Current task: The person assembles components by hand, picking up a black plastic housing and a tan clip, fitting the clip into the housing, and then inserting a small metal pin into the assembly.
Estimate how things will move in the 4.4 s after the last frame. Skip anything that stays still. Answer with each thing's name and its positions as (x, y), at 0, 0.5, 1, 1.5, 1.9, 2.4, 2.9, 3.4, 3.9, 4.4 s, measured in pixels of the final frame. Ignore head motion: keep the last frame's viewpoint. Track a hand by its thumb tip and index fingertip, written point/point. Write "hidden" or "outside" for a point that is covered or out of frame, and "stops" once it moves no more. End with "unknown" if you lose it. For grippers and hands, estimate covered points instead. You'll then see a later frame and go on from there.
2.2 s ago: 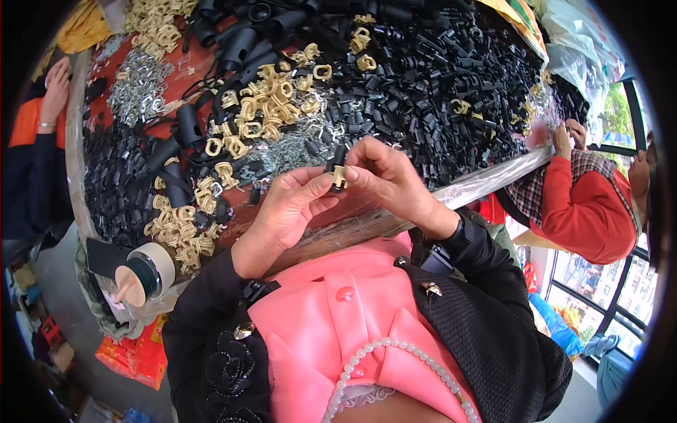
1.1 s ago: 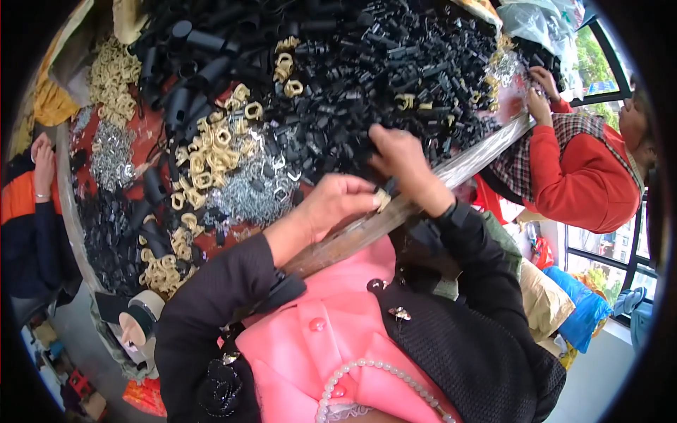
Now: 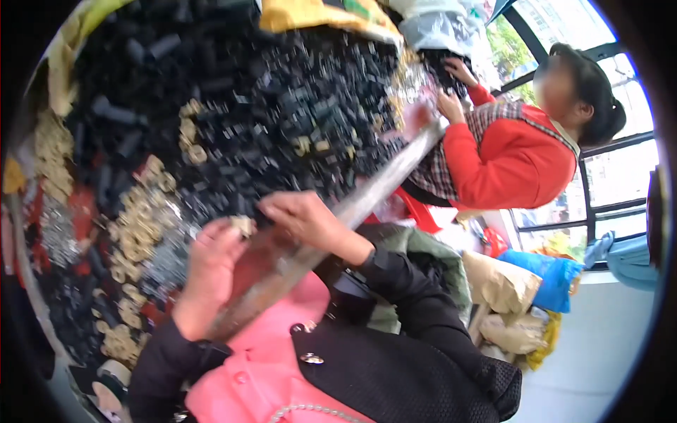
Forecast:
black plastic housing with tan clip: (243, 220) (251, 230) (249, 227) (256, 227) (240, 229) (252, 246) (250, 247) (240, 241) (210, 238) (197, 253)
small black plastic button: hidden (271, 218) (274, 219) (271, 220) (265, 221) (254, 236) hidden hidden hidden hidden
left hand: (233, 230)/(241, 221) (246, 239)/(252, 229) (242, 238)/(248, 228) (245, 243)/(249, 227) (234, 240)/(243, 227) (238, 244)/(247, 248) (241, 246)/(248, 247) (237, 247)/(245, 242) (208, 247)/(214, 236) (192, 252)/(197, 240)
right hand: (270, 209)/(262, 201) (277, 219)/(264, 215) (272, 218)/(259, 211) (267, 227)/(273, 242) (267, 229)/(270, 228) (275, 232)/(251, 216) (273, 242)/(249, 224) (254, 251)/(240, 230) (205, 150)/(201, 132) (190, 116)/(193, 93)

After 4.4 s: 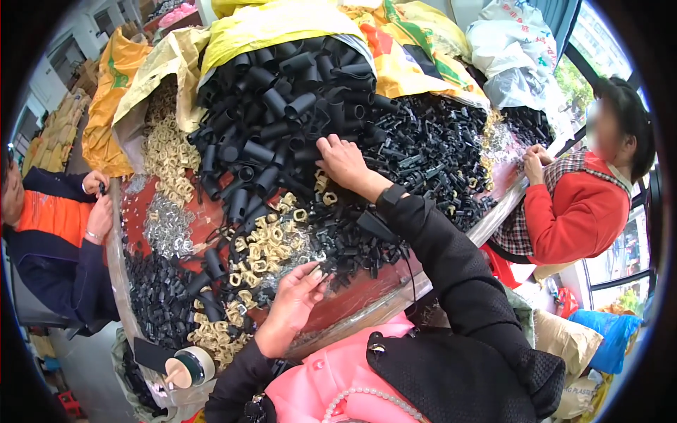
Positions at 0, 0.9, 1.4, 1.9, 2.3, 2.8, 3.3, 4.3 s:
black plastic housing with tan clip: (322, 273) (323, 270) (345, 279) (347, 289) (344, 284) hidden hidden hidden
black plastic tube sleeve: (308, 154) (402, 210) (367, 278) (367, 286) (360, 283) (362, 284) (361, 275) (358, 279)
left hand: (319, 272)/(322, 263) (319, 271)/(321, 262) (342, 283)/(344, 272) (348, 289)/(352, 283) (344, 282)/(349, 279) (345, 276)/(348, 267) (352, 282)/(348, 261) (360, 289)/(345, 256)
right hand: (319, 161)/(323, 143) (409, 193)/(391, 191) (367, 268)/(360, 265) (360, 264)/(353, 266) (354, 261)/(349, 262) (378, 282)/(339, 267) (370, 279)/(343, 253) (349, 301)/(346, 245)

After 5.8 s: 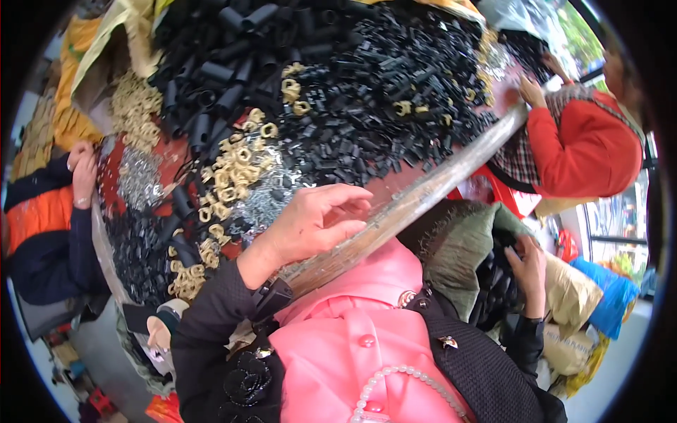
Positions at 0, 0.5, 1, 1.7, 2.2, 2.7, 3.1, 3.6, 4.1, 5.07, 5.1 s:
black plastic housing: hidden hidden (325, 111) (293, 248) (292, 229) (284, 224) (282, 223) (282, 215) (280, 217) (295, 208) (297, 208)
small metal pin: hidden hidden hidden hidden hidden hidden (311, 203) (297, 209) (300, 213) (306, 215) (305, 216)
left hand: (359, 220)/(366, 192) outside (270, 219)/(305, 190) (300, 259)/(307, 243) (301, 233)/(304, 222) (297, 230)/(299, 222) (300, 226)/(300, 223) (297, 212)/(302, 216) (295, 214)/(298, 218) (285, 211)/(300, 201) (285, 212)/(300, 202)
right hand: (505, 255)/(514, 238) (339, 125)/(334, 109) (328, 116)/(324, 101) (334, 195)/(327, 190) (323, 193)/(323, 190) (318, 190)/(319, 185) (314, 194)/(313, 190) (310, 213)/(304, 207) stops

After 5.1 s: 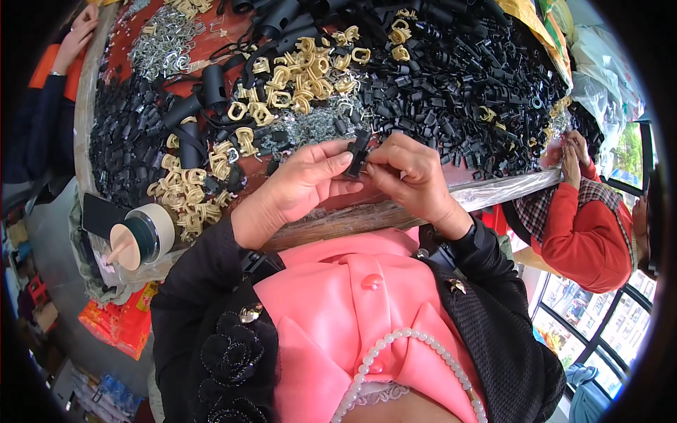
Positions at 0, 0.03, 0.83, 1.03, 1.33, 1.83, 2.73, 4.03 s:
black plastic housing: (358, 153) (359, 154) (362, 158) (353, 148) (335, 142) (333, 130) (351, 113) (374, 145)
small metal pin: hidden hidden hidden hidden hidden (373, 94) (365, 123) (377, 153)
left hand: (346, 151)/(364, 148) (345, 152)/(363, 149) (356, 169)/(370, 166) (342, 155)/(354, 149) (322, 150)/(334, 140) (319, 140)/(332, 130) (336, 117)/(345, 106) (355, 142)/(367, 141)
right hand: (373, 168)/(374, 160) (373, 170)/(373, 162) (367, 177)/(372, 173) (373, 142)/(377, 137) (362, 80)/(364, 74) (377, 101)/(380, 109) (373, 121)/(372, 127) (388, 151)/(394, 144)

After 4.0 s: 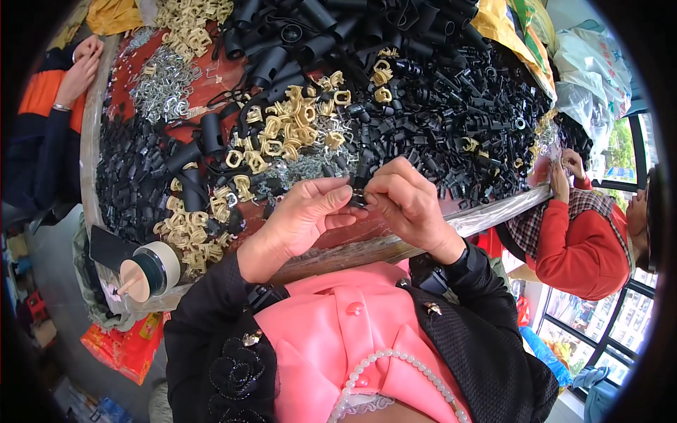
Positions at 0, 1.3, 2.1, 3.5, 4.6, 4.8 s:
black plastic housing: (359, 188) (344, 178) (341, 190) (351, 191) (337, 184) (331, 182)
tan plastic clip: (334, 140) (347, 184) (341, 197) (350, 195) (330, 188) (330, 187)
left hand: (340, 187)/(352, 184) (329, 189)/(340, 179) (333, 193)/(344, 193) (345, 195)/(353, 191) (333, 188)/(339, 180) (326, 187)/(331, 177)
right hand: (371, 194)/(375, 188) (359, 175)/(361, 181) (382, 199)/(387, 191) (367, 210)/(362, 185) (364, 44)/(367, 26) (382, 42)/(386, 19)

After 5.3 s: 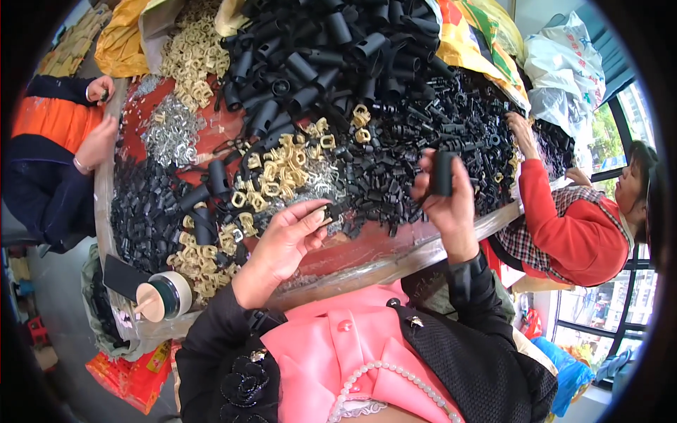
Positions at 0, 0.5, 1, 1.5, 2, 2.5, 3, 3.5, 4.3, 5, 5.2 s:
black plastic housing: (331, 213) (340, 232) (341, 224) hidden hidden hidden hidden hidden hidden hidden hidden
tan plastic clip: (323, 215) (342, 229) hidden hidden hidden hidden hidden hidden hidden hidden hidden
black plastic tube sleeve: (442, 173) (366, 234) (359, 227) (369, 241) (366, 235) (457, 241) hidden hidden hidden hidden hidden
black plastic housing: hidden hidden hidden hidden hidden hidden hidden hidden (349, 242) (318, 231) (304, 232)
left hand: (320, 210)/(327, 203) (346, 233)/(346, 224) (353, 223)/(356, 216) (356, 236)/(336, 198) (353, 241)/(335, 201) (349, 232)/(333, 201) (359, 232)/(360, 214) (361, 230)/(363, 214) (338, 247)/(350, 245) (321, 243)/(324, 235) (324, 243)/(323, 237)
right hand: (456, 162)/(433, 148) (373, 223)/(357, 205) (366, 202)/(353, 199) (395, 260)/(339, 224) (410, 229)/(341, 213) (480, 232)/(451, 213) (483, 301)/(488, 292) (464, 188)/(469, 177) (369, 271)/(362, 264) (362, 215)/(363, 213) (365, 215)/(366, 213)

